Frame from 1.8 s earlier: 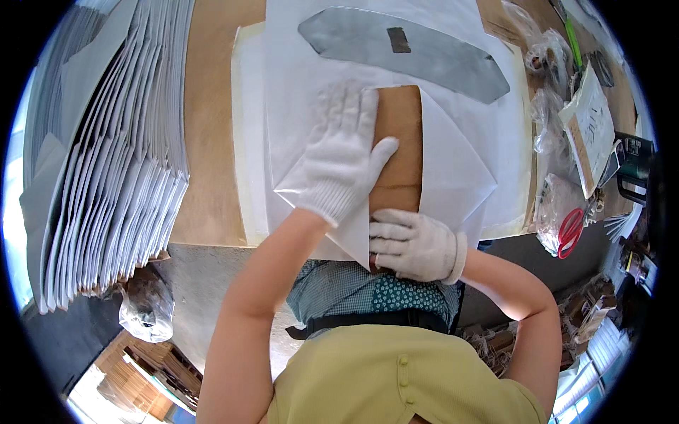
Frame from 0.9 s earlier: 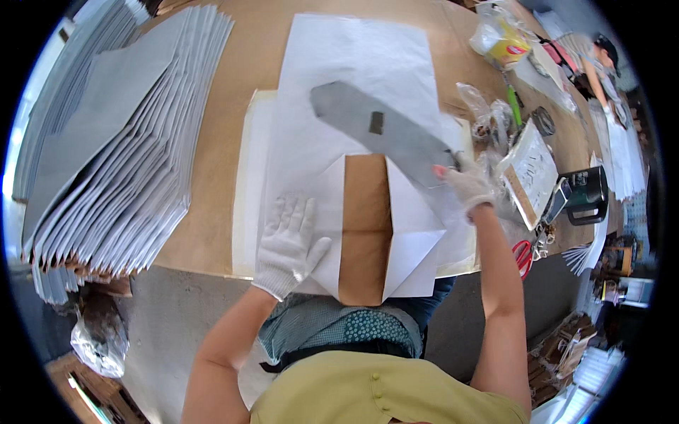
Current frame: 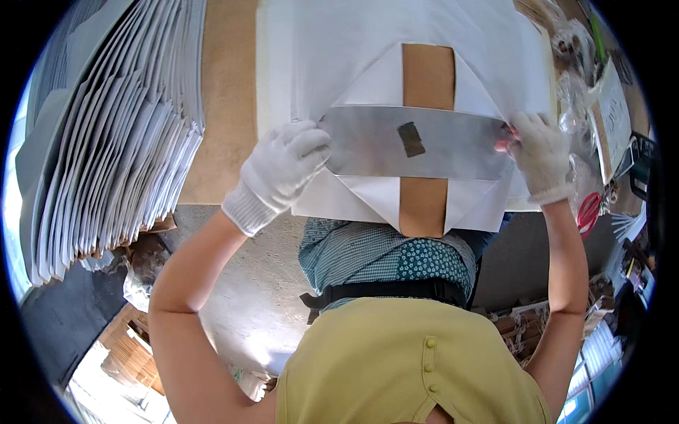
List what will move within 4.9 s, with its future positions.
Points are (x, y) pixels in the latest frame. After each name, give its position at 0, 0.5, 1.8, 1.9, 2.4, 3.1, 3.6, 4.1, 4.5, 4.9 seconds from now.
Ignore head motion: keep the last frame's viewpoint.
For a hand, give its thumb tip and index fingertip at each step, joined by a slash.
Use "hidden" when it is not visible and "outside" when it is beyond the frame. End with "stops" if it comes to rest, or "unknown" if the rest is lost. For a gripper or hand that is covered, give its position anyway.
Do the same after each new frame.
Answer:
gray metal folding template: (414, 141) (410, 142) (415, 139) (415, 148) (416, 136) (484, 42) (445, 33) stops
white paper bag with brown lining: (401, 69) (425, 69) (406, 88) (410, 93) (403, 42) (338, 48) (116, 36) (80, 66) stops
white paper bag with brown lining: hidden hidden hidden hidden hidden hidden hidden (212, 202) (383, 20) (426, 55)
left hand: (326, 173)/(327, 156) (362, 181)/(366, 175) (398, 161)/(403, 138) (380, 141)/(380, 110) (346, 128)/(350, 101) (107, 58)/(110, 52) (37, 197)/(47, 188) (183, 236)/(155, 218) (308, 154)/(313, 139) (312, 160)/(313, 147)
right hand: (505, 143)/(514, 123) (496, 179)/(500, 149) (438, 138)/(427, 111) (434, 136)/(424, 108) (477, 131)/(471, 106) (546, 97)/(549, 81) (539, 97)/(545, 76) (507, 219)/(503, 195) (563, 185)/(562, 167) (524, 184)/(519, 170)

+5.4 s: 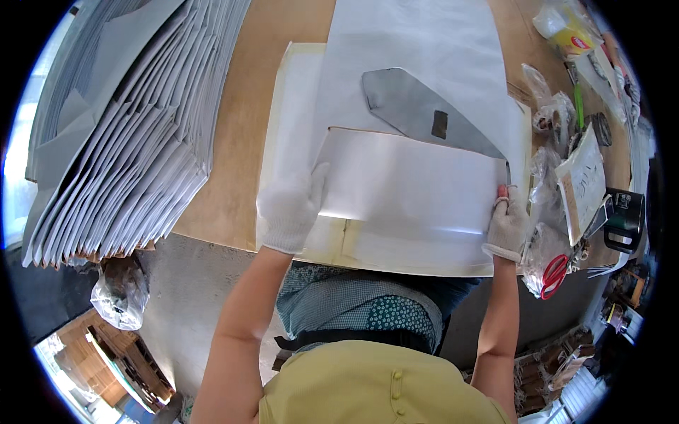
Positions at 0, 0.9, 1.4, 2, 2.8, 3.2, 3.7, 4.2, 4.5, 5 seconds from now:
white paper bag with brown lining: (414, 111) (421, 104) (472, 102) (479, 126) (475, 147) (460, 140) (447, 142) (420, 139) (420, 129) (422, 130)
left hand: (323, 171)/(308, 188) (361, 172)/(352, 147) (367, 145)/(377, 114) (410, 250)/(435, 240) (440, 217)/(451, 205) (456, 165)/(436, 166) (454, 163)/(438, 149) (361, 175)/(357, 136) (298, 117)/(340, 122) (371, 180)/(365, 138)
right hand: (503, 193)/(500, 195) (411, 183)/(424, 147) (502, 181)/(513, 168) (494, 228)/(499, 225) (476, 245)/(486, 222) (458, 249)/(472, 222) (444, 230)/(468, 192) (436, 180)/(451, 137) (376, 210)/(370, 186) (406, 196)/(401, 162)

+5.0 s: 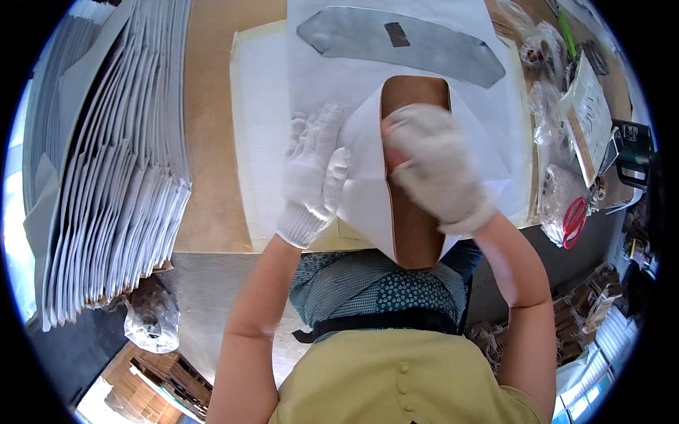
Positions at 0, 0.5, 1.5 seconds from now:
white paper bag with brown lining: (398, 85) (404, 88) (404, 49)
left hand: (352, 151)/(337, 107) (369, 164)/(352, 113) (406, 163)/(383, 104)
right hand: (397, 161)/(383, 125) (412, 269)/(391, 254) (446, 103)/(449, 70)

